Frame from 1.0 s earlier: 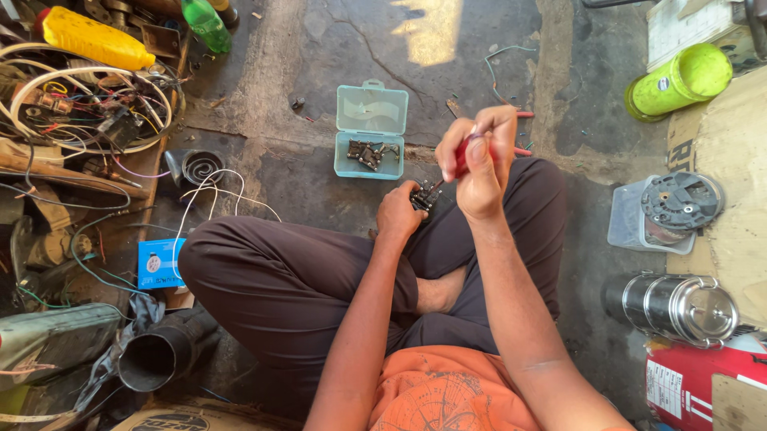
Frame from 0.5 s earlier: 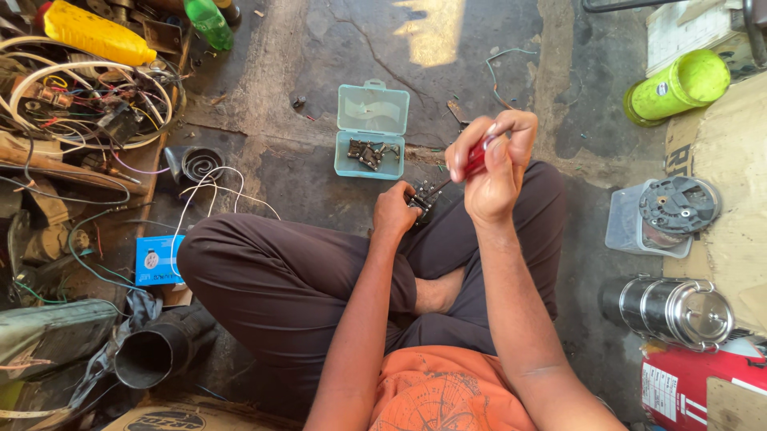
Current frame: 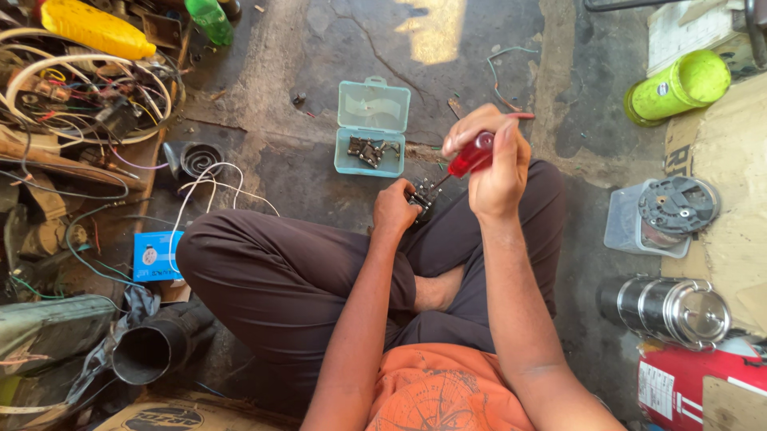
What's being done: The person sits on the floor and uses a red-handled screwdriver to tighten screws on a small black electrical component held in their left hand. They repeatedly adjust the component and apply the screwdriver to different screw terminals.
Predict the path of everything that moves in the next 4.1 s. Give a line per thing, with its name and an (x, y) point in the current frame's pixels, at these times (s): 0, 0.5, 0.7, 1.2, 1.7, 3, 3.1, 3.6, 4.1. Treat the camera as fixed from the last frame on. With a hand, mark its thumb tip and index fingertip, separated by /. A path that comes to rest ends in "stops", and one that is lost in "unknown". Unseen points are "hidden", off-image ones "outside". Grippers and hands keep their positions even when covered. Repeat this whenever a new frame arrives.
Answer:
red-handled screwdriver: (465, 160) (473, 160) (480, 166) (471, 170) (445, 163) (440, 165) (434, 170) (441, 170) (437, 154)
right hand: (509, 131)/(476, 143) (534, 135)/(480, 144) (542, 134)/(483, 163) (517, 144)/(469, 175) (471, 131)/(457, 134) (445, 140)/(428, 171) (437, 141)/(419, 174) (438, 139)/(433, 164) (439, 112)/(423, 153)

